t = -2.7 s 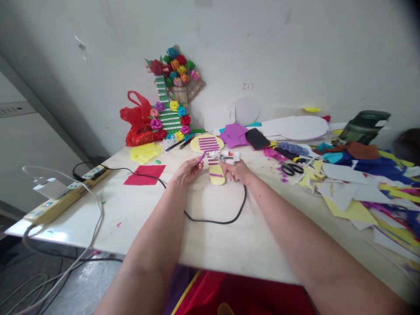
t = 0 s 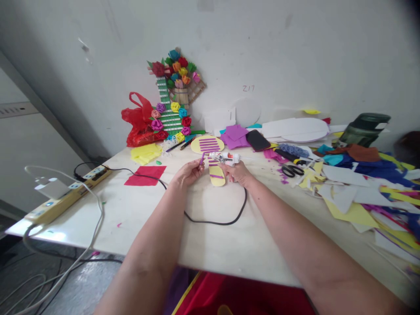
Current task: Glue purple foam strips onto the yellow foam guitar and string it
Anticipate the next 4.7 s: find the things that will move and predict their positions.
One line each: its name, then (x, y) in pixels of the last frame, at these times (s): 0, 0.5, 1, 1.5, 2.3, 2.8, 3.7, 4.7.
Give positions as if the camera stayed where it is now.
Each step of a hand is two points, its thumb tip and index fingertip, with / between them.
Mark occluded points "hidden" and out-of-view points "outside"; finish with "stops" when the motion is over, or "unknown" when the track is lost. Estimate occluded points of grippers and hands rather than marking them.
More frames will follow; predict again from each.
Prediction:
white hot glue gun: (226, 158) (225, 160) (223, 161) (222, 162) (222, 161) (220, 163) (249, 150) (247, 150)
purple foam strip: (202, 158) (202, 159) (201, 159) (200, 159) (200, 158) (199, 159) (214, 164) (214, 168)
left hand: (200, 162)/(203, 160) (200, 162)/(202, 160) (199, 162)/(201, 157) (198, 161)/(200, 158) (198, 161)/(199, 158) (197, 160)/(199, 157) (214, 165)/(214, 164) (215, 169)/(217, 168)
right hand: (218, 166)/(224, 168) (216, 167)/(222, 170) (215, 169)/(220, 172) (214, 170)/(219, 172) (214, 170)/(219, 172) (213, 171)/(218, 174) (242, 149)/(240, 157) (239, 152)/(239, 157)

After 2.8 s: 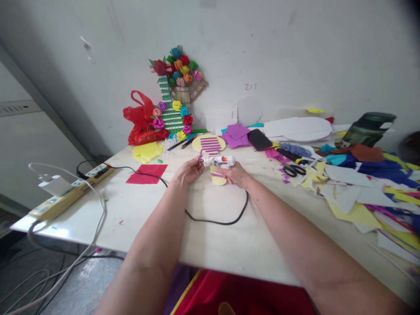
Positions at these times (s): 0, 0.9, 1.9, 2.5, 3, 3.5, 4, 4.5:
white hot glue gun: (222, 162) (251, 149) (249, 149) (248, 149) (248, 149) (242, 150) (236, 153) (236, 153)
purple foam strip: (200, 157) (216, 163) (216, 167) stops
left hand: (198, 159)/(200, 156) (216, 164)/(216, 163) (216, 167)/(218, 167) (216, 168)/(218, 168) (206, 159)/(209, 157) (207, 164)/(205, 166) (210, 169)/(207, 170) (212, 170)/(207, 171)
right hand: (215, 170)/(220, 173) (243, 148)/(242, 156) (241, 151)/(240, 156) (241, 151)/(240, 156) (240, 152)/(240, 156) (232, 159)/(234, 158) (228, 163)/(230, 162) (227, 164)/(229, 162)

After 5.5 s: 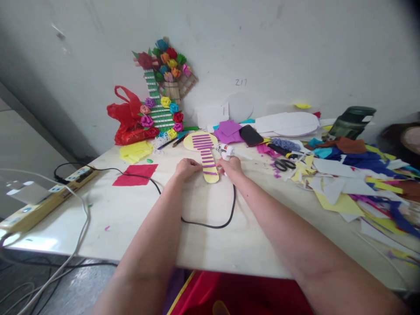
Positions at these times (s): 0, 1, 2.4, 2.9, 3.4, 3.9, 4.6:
left hand: (203, 167)/(199, 169) (202, 167)/(199, 169) (202, 165)/(200, 167) (202, 163)/(199, 165) (207, 163)/(200, 158) (205, 160)/(201, 160) (209, 172)/(207, 170)

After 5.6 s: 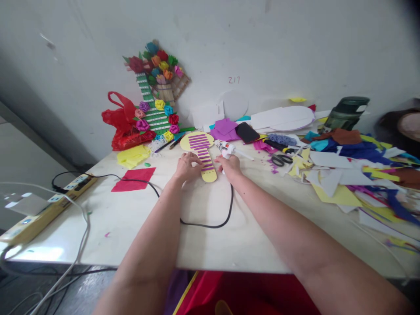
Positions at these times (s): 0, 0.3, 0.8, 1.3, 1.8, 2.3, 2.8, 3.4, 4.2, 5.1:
white hot glue gun: (224, 148) (225, 148) (226, 148) (225, 143) (225, 140) (225, 142) (220, 147) (221, 148) (219, 149) (214, 153)
purple foam strip: (207, 171) (208, 170) (201, 162) (205, 158) (204, 154) (203, 154) (209, 162) (210, 162) (194, 155) (191, 157)
left hand: (203, 166)/(202, 165) (206, 170)/(203, 168) (204, 163)/(202, 163) (207, 161)/(204, 161) (201, 158)/(200, 158) (202, 159)/(200, 160) (211, 166)/(208, 166) (210, 167)/(211, 164) (194, 158)/(195, 159) (190, 159)/(192, 157)
right hand: (217, 158)/(219, 158) (217, 158)/(219, 158) (216, 157)/(220, 157) (212, 154)/(216, 152) (212, 148)/(215, 148) (213, 151)/(217, 150) (207, 155)/(213, 153) (208, 155)/(214, 153) (211, 156)/(213, 159) (206, 162)/(210, 164)

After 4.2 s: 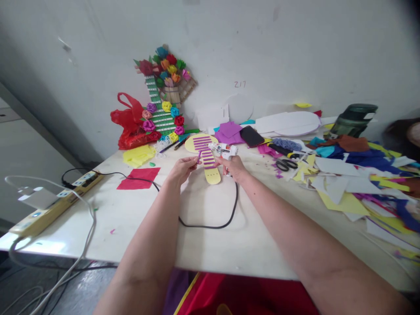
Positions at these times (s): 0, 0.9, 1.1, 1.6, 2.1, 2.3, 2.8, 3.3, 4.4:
white hot glue gun: (224, 151) (220, 155) (219, 155) (221, 155) (221, 154) (220, 155) (221, 155) (220, 156) (217, 157)
right hand: (216, 158)/(217, 161) (211, 164)/(215, 166) (210, 164)/(215, 167) (211, 162)/(216, 165) (211, 162)/(217, 164) (210, 163)/(216, 165) stops

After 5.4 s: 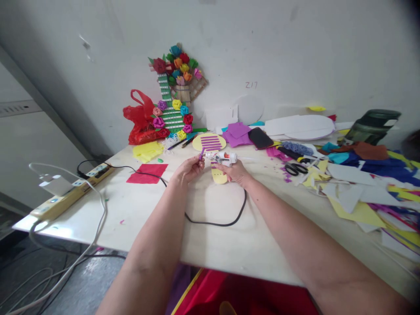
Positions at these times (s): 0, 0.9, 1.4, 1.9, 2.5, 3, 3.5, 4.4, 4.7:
white hot glue gun: (224, 157) (222, 159) (224, 158) (223, 159) (244, 149) (245, 152) (245, 155) (251, 161) (251, 161)
purple foam strip: (201, 154) (200, 153) (201, 152) (198, 151) (213, 160) (213, 160) (216, 159) (219, 167) (219, 167)
left hand: (200, 158)/(201, 155) (199, 155)/(200, 154) (199, 156)/(201, 155) (197, 155)/(198, 154) (213, 160)/(210, 164) (213, 158)/(210, 162) (214, 155)/(212, 159) (217, 170)/(214, 169) (216, 169)/(214, 169)
right hand: (215, 166)/(218, 167) (213, 169)/(217, 170) (214, 166)/(218, 167) (215, 165)/(219, 167) (234, 150)/(237, 156) (243, 157)/(247, 156) (236, 158)/(236, 154) (228, 163)/(225, 158) (229, 163)/(226, 158)

